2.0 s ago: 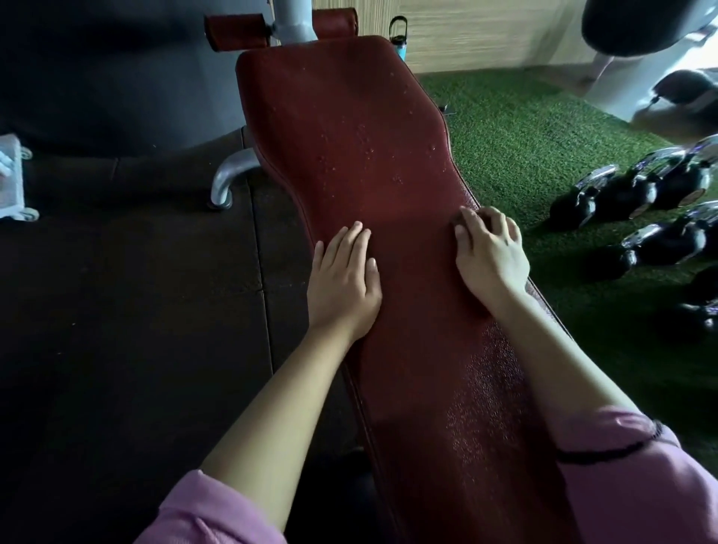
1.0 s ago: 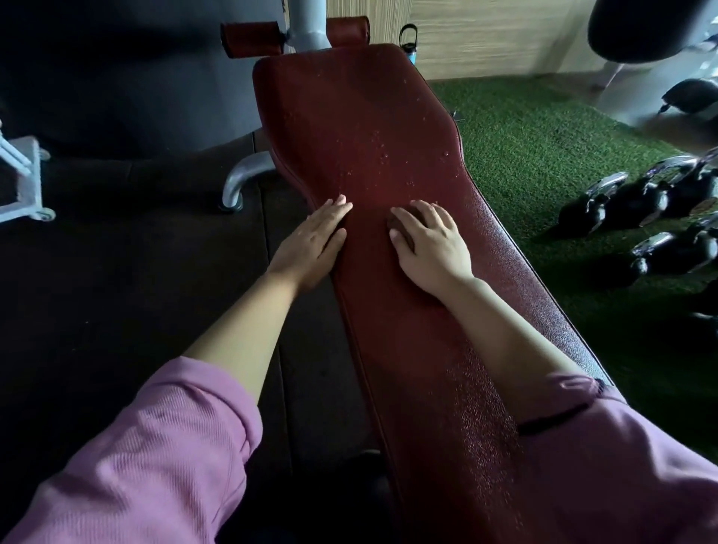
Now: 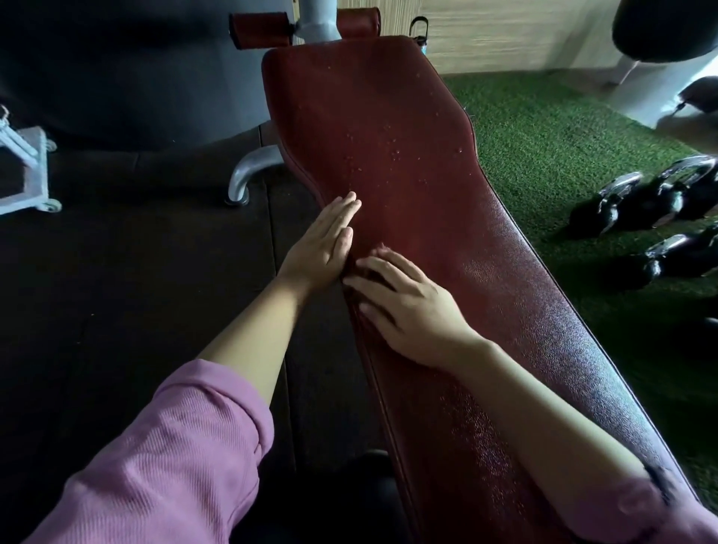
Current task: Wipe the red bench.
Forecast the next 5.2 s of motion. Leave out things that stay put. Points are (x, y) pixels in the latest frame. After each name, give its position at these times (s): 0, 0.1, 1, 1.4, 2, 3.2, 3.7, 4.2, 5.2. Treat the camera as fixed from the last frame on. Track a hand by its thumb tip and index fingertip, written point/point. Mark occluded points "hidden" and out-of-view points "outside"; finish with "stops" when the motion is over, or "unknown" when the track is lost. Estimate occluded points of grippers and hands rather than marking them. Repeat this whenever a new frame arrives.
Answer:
small dark red cloth: (370, 267) (392, 282) (411, 255) (366, 269) (406, 191) (391, 158) (395, 162) (391, 159) (347, 178)
left hand: (346, 227)/(355, 200) (346, 227)/(355, 198) (347, 227)/(356, 199) (344, 225)/(357, 199) (343, 186)/(357, 160) (350, 162)/(370, 147) (353, 162)/(373, 143) (352, 154)/(374, 139) (340, 141)/(368, 136)
right hand: (366, 300)/(352, 277) (394, 311)/(377, 287) (409, 270)/(399, 251) (357, 306)/(347, 281) (393, 191)/(405, 176) (369, 167)/(381, 151) (373, 171)/(383, 153) (370, 163)/(381, 150) (332, 194)/(329, 178)

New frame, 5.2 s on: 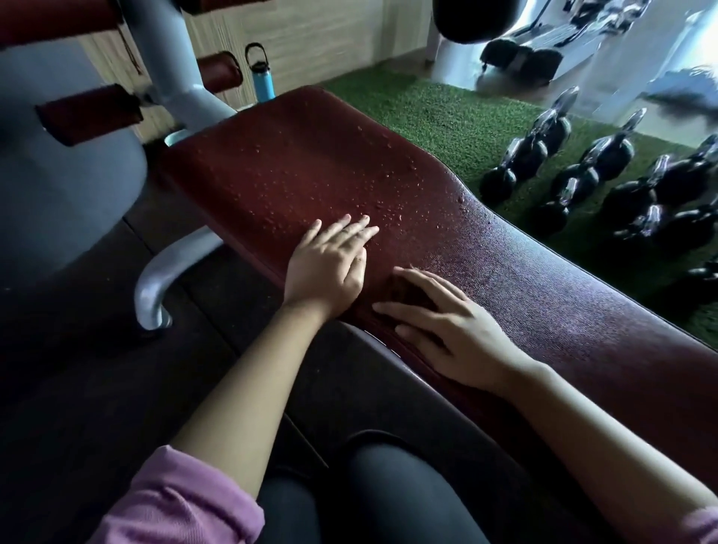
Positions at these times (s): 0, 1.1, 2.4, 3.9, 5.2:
small dark red cloth: (407, 295) (393, 270) (467, 187) (456, 184) (312, 231)
left hand: (361, 249)/(374, 224) (363, 247)/(376, 223) (408, 225)/(398, 188) (409, 225)/(400, 189) (282, 217)/(293, 198)
right hand: (402, 322)/(380, 302) (382, 300)/(368, 277) (456, 194)/(449, 178) (451, 183)/(451, 168) (301, 252)/(294, 239)

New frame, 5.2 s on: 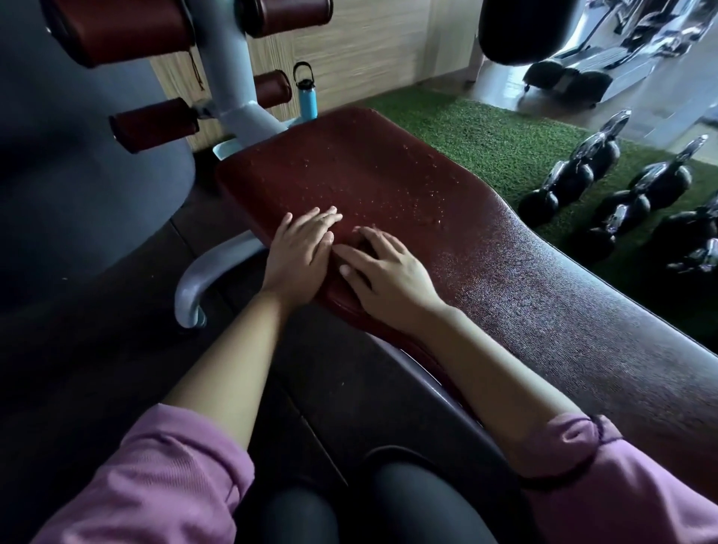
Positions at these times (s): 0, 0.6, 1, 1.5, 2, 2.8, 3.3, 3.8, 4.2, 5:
small dark red cloth: (357, 247) (364, 230) (394, 251) (370, 272) (432, 204) (454, 185) (441, 159) (413, 176) (459, 181) (366, 192)
left hand: (328, 231)/(339, 213) (324, 228)/(336, 214) (323, 232)/(336, 216) (325, 230)/(336, 216) (384, 212)/(379, 186) (386, 204)/(381, 176) (387, 202)/(380, 176) (387, 202)/(380, 176) (388, 202)/(381, 175) (292, 198)/(302, 180)
right hand: (345, 266)/(338, 253) (351, 249)/(344, 236) (393, 272)/(377, 254) (368, 303)/(350, 285) (412, 222)/(408, 204) (447, 195)/(441, 179) (429, 169)/(422, 155) (407, 184)/(398, 171) (450, 189)/(447, 176) (352, 200)/(347, 184)

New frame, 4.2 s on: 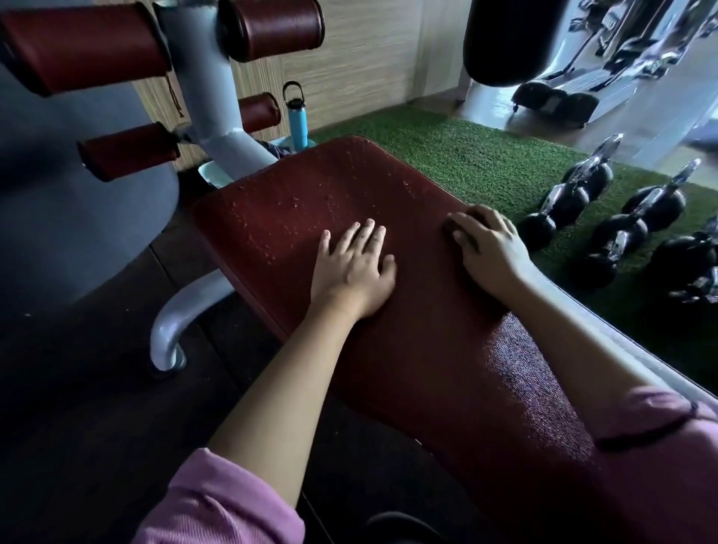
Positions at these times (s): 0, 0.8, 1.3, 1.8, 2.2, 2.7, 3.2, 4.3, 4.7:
small dark red cloth: (467, 223) (363, 239) (315, 275) (278, 252) (322, 239) (313, 272) (373, 192) (374, 190) (401, 162)
left hand: (389, 250)/(380, 217) (278, 248)/(290, 224) (262, 245)/(278, 224) (249, 236)/(262, 215) (255, 239)/(269, 222) (256, 241)/(270, 221) (322, 213)/(319, 187) (333, 200)/(328, 181) (332, 195)/(329, 174)
right hand: (456, 233)/(452, 217) (348, 249)/(342, 229) (319, 294)/(301, 277) (268, 277)/(261, 259) (319, 255)/(305, 238) (320, 293)/(301, 277) (355, 201)/(356, 192) (358, 206)/(355, 191) (387, 170)/(386, 165)

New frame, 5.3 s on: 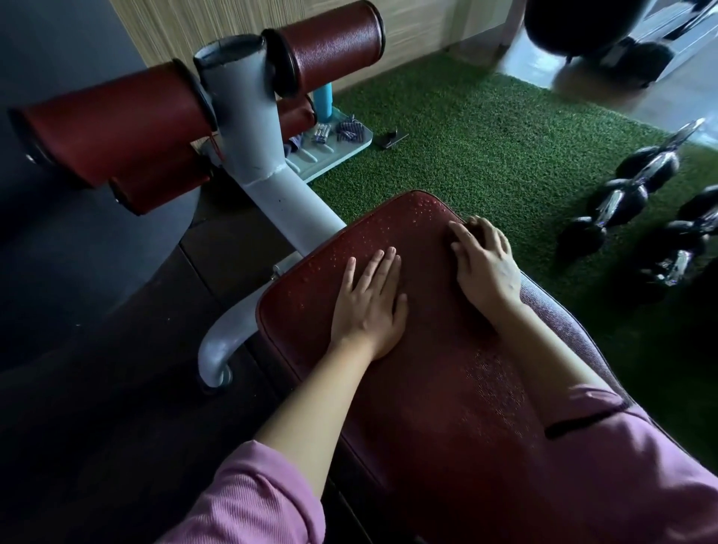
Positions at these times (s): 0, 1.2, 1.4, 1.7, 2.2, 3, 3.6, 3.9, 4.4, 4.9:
small dark red cloth: (472, 233) (400, 193) (441, 196) (408, 219) (431, 234) (428, 255) (384, 291) (404, 257) (400, 265) (401, 270)
left hand: (402, 292)/(393, 255) (383, 259)/(365, 223) (384, 257)/(367, 219) (382, 256)/(365, 219) (380, 259)/(366, 226) (375, 258)/(363, 226) (324, 281)/(323, 252) stops
right hand: (457, 243)/(454, 225) (387, 206)/(379, 193) (430, 203)/(426, 186) (388, 237)/(383, 218) (412, 250)/(409, 229) (410, 272)/(406, 251) (374, 315)/(361, 296) (384, 274)/(378, 256) (390, 282)/(380, 265) (393, 292)/(380, 274)

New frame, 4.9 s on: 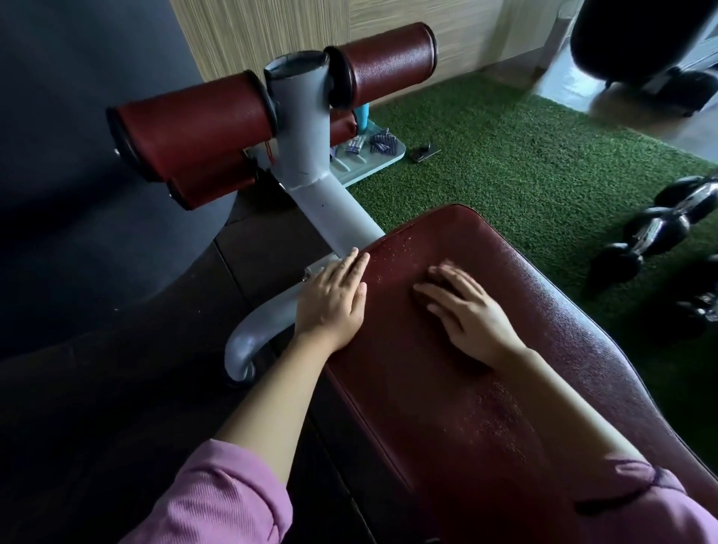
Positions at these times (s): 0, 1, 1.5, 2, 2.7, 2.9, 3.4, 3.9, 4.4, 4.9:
small dark red cloth: (441, 280) (382, 269) (359, 268) (360, 252) (368, 296) (337, 289) (373, 286) (379, 323) (335, 357) (320, 287)
left hand: (361, 284)/(361, 261) (336, 282)/(335, 268) (336, 280)/(335, 268) (335, 280)/(333, 266) (314, 303)/(313, 281) (306, 301)/(314, 284) (306, 302)/(312, 282) (305, 299)/(314, 283) (302, 298)/(313, 282) (296, 301)/(310, 285)
right hand: (431, 300)/(419, 283) (375, 290)/(366, 274) (350, 287)/(344, 269) (351, 267)/(348, 255) (358, 313)/(352, 290) (330, 313)/(323, 294) (366, 308)/(359, 288) (381, 348)/(362, 328) (339, 386)/(319, 373) (315, 308)/(306, 289)

